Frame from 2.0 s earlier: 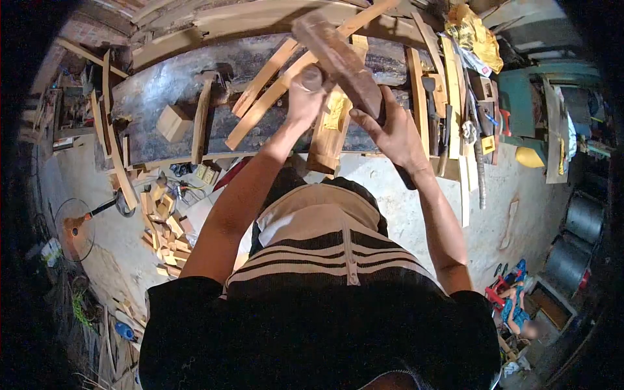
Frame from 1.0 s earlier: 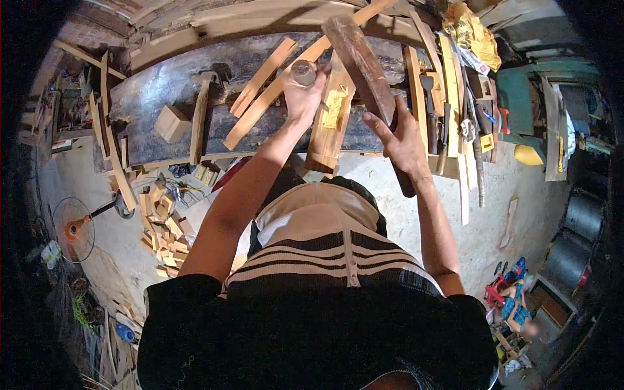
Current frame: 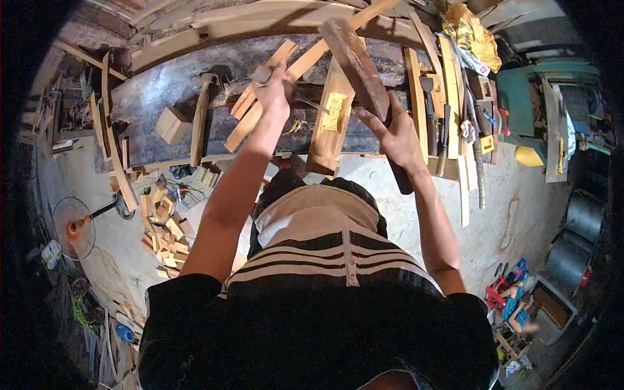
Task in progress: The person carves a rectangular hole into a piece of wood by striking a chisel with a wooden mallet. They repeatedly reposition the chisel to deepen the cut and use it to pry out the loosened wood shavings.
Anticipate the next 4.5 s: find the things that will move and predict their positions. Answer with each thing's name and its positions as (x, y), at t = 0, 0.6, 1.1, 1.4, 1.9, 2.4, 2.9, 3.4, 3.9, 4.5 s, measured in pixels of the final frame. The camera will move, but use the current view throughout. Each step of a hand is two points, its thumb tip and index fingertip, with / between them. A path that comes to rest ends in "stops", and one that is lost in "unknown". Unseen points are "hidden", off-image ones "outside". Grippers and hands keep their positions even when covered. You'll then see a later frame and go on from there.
dark wooden mallet: (364, 80) (368, 86) (368, 65) (334, 86) (348, 85) (377, 98) (381, 75) (344, 72) (368, 88) (362, 79)
wooden-handled chisel: (283, 91) (306, 86) (315, 89) (318, 99) (294, 86) (298, 89) (319, 97) (322, 98) (292, 96) (305, 93)
left hand: (282, 60)/(277, 65) (326, 68)/(316, 74) (334, 75)/(326, 84) (342, 86)/(335, 77) (306, 67)/(298, 68) (311, 65)/(305, 71) (341, 84)/(331, 93) (345, 90)/(338, 82) (296, 67)/(291, 72) (327, 78)/(318, 81)
right hand: (363, 114)/(379, 103) (368, 123)/(389, 109) (355, 100)/(381, 72) (349, 123)/(368, 90) (355, 121)/(375, 100) (373, 133)/(392, 126) (373, 125)/(398, 104) (353, 123)/(377, 93) (368, 125)/(383, 115) (361, 125)/(381, 105)

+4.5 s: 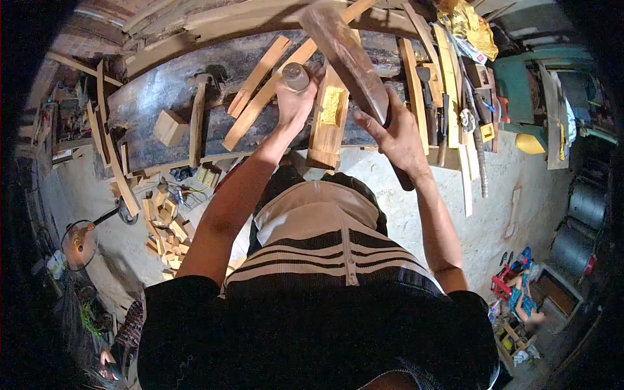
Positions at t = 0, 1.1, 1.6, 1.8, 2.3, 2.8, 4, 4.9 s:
dark wooden mallet: (356, 70) (333, 78) (361, 86) (367, 83) (348, 54) (334, 74) (354, 62) (333, 70)
wooden-handled chisel: (299, 87) (299, 85) (280, 92) (293, 79) (318, 87) (308, 88) (298, 82) (302, 84)
left hand: (321, 71)/(312, 75) (315, 70)/(312, 69) (275, 63)/(270, 67) (306, 59)/(300, 65) (335, 79)/(333, 79) (325, 70)/(324, 72) (315, 65)/(309, 75) (322, 72)/(317, 64)
right hand: (358, 116)/(377, 96) (344, 114)/(361, 85) (364, 125)/(386, 104) (367, 127)/(386, 107) (349, 108)/(377, 79) (346, 113)/(366, 89) (355, 107)/(377, 83) (341, 108)/(361, 80)

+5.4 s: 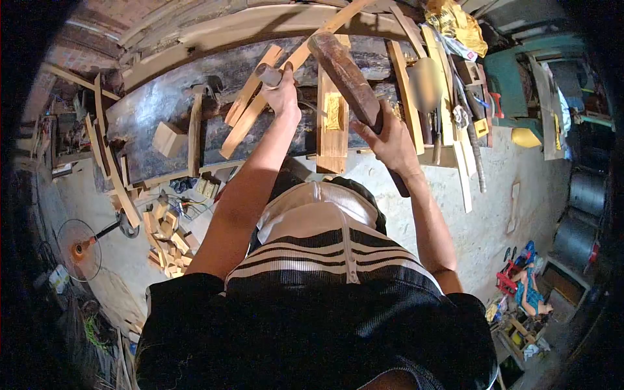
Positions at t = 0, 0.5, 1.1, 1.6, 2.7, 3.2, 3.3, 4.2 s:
dark wooden mallet: (353, 86) (367, 93) (357, 62) (329, 63) (373, 86) (333, 64) (336, 69) (357, 81)
wooden-handled chisel: (284, 89) (288, 88) (309, 91) (321, 94) (316, 81) (324, 98) (329, 96) (298, 82)
left hand: (289, 64)/(283, 70) (292, 64)/(287, 71) (325, 76)/(322, 85) (338, 91)/(332, 84) (340, 79)/(331, 83) (344, 90)/(344, 83) (345, 91)/(344, 84) (312, 65)/(309, 67)
right hand: (356, 124)/(379, 102) (366, 130)/(385, 118) (353, 110)/(378, 88) (342, 114)/(361, 84) (371, 119)/(386, 115) (344, 111)/(367, 80) (352, 110)/(371, 82) (360, 122)/(379, 106)

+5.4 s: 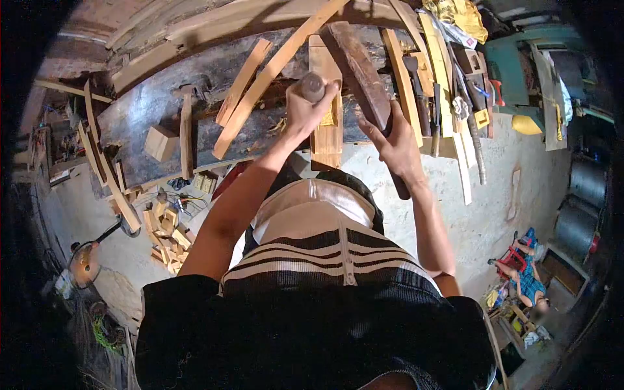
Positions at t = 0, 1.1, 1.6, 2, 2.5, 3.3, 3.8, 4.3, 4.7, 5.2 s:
dark wooden mallet: (365, 82) (330, 75) (348, 78) (355, 89) (367, 68) (339, 78) (361, 82) (367, 61) (326, 63) (368, 89)
wooden-handled chisel: (313, 94) (312, 96) (281, 91) (278, 87) (307, 91) (278, 94) (284, 84) (311, 88) (313, 92) (266, 96)
left hand: (335, 85)/(327, 89) (331, 88)/(328, 83) (292, 77)/(285, 74) (291, 64)/(285, 73) (329, 83)/(320, 92) (293, 76)/(288, 78) (297, 62)/(289, 70) (335, 81)/(326, 89) (334, 88)/(328, 83) (261, 69)/(257, 75)
right hand: (362, 121)/(383, 109) (343, 121)/(366, 93) (350, 122)/(372, 102) (356, 135)/(377, 120) (351, 124)/(379, 98) (342, 125)/(364, 102) (357, 126)/(377, 115) (347, 115)/(382, 81) (333, 118)/(357, 93) (364, 126)/(378, 114)

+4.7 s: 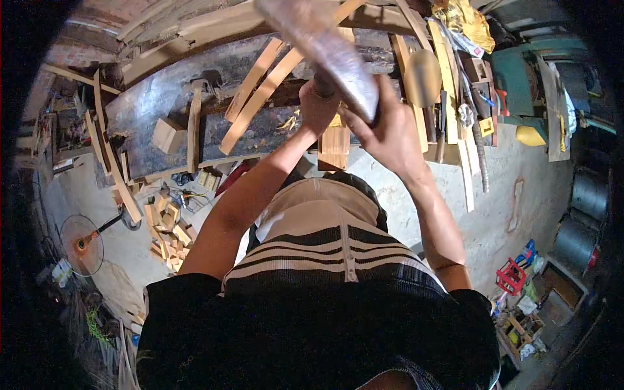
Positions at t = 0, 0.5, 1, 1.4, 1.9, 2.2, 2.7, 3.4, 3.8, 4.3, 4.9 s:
dark wooden mallet: (339, 60) (378, 90) (375, 74) (341, 72) (371, 90) (381, 97) (385, 66) (358, 79) (368, 88) (344, 67) (351, 76)
wooden-handled chisel: (324, 91) (277, 93) (310, 91) (316, 97) (287, 91) (301, 77) (323, 93) (282, 85) (286, 90) (313, 89) (294, 84)
left hand: (344, 88)/(339, 83) (273, 67)/(269, 73) (330, 80)/(325, 91) (336, 93)/(332, 90) (291, 65)/(288, 71) (319, 58)/(311, 67) (347, 84)/(337, 92) (289, 72)/(286, 73) (292, 64)/(288, 72) (336, 84)/(329, 86) (310, 70)/(305, 68)
right hand: (344, 114)/(368, 91) (373, 125)/(386, 115) (365, 123)/(387, 110) (349, 129)/(371, 102) (368, 129)/(384, 118) (376, 133)/(391, 123) (362, 111)/(391, 90) (355, 124)/(376, 104) (364, 133)/(387, 117) (346, 120)/(372, 92) (353, 119)/(372, 97)

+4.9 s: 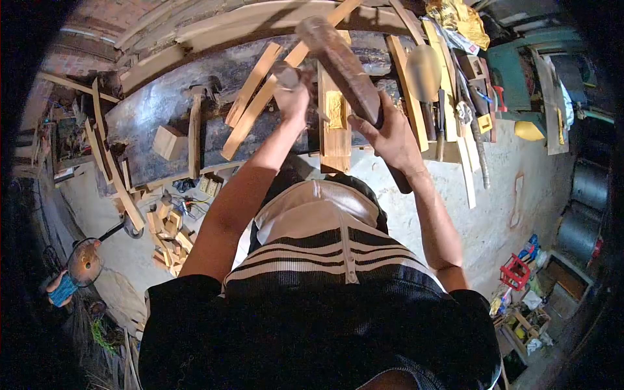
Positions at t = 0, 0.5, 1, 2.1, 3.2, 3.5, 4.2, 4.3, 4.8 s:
dark wooden mallet: (351, 78) (366, 79) (347, 68) (367, 86) (333, 67) (338, 87) (380, 101) (388, 98) (429, 119)
wooden-handled chisel: (294, 88) (296, 93) (317, 94) (301, 98) (311, 101) (277, 105) (335, 104) (346, 108) (371, 138)
left hand: (310, 73)/(304, 72) (313, 75)/(309, 84) (337, 88)/(331, 87) (316, 78)/(312, 85) (330, 90)/(323, 90) (272, 79)/(269, 84) (358, 116)/(348, 108) (366, 120)/(356, 114) (387, 144)/(384, 136)
right hand: (354, 120)/(372, 98) (363, 126)/(385, 103) (353, 123)/(375, 94) (367, 126)/(387, 110) (347, 115)/(369, 78) (349, 127)/(366, 100) (378, 135)/(398, 122) (384, 134)/(404, 124) (405, 166)/(426, 152)

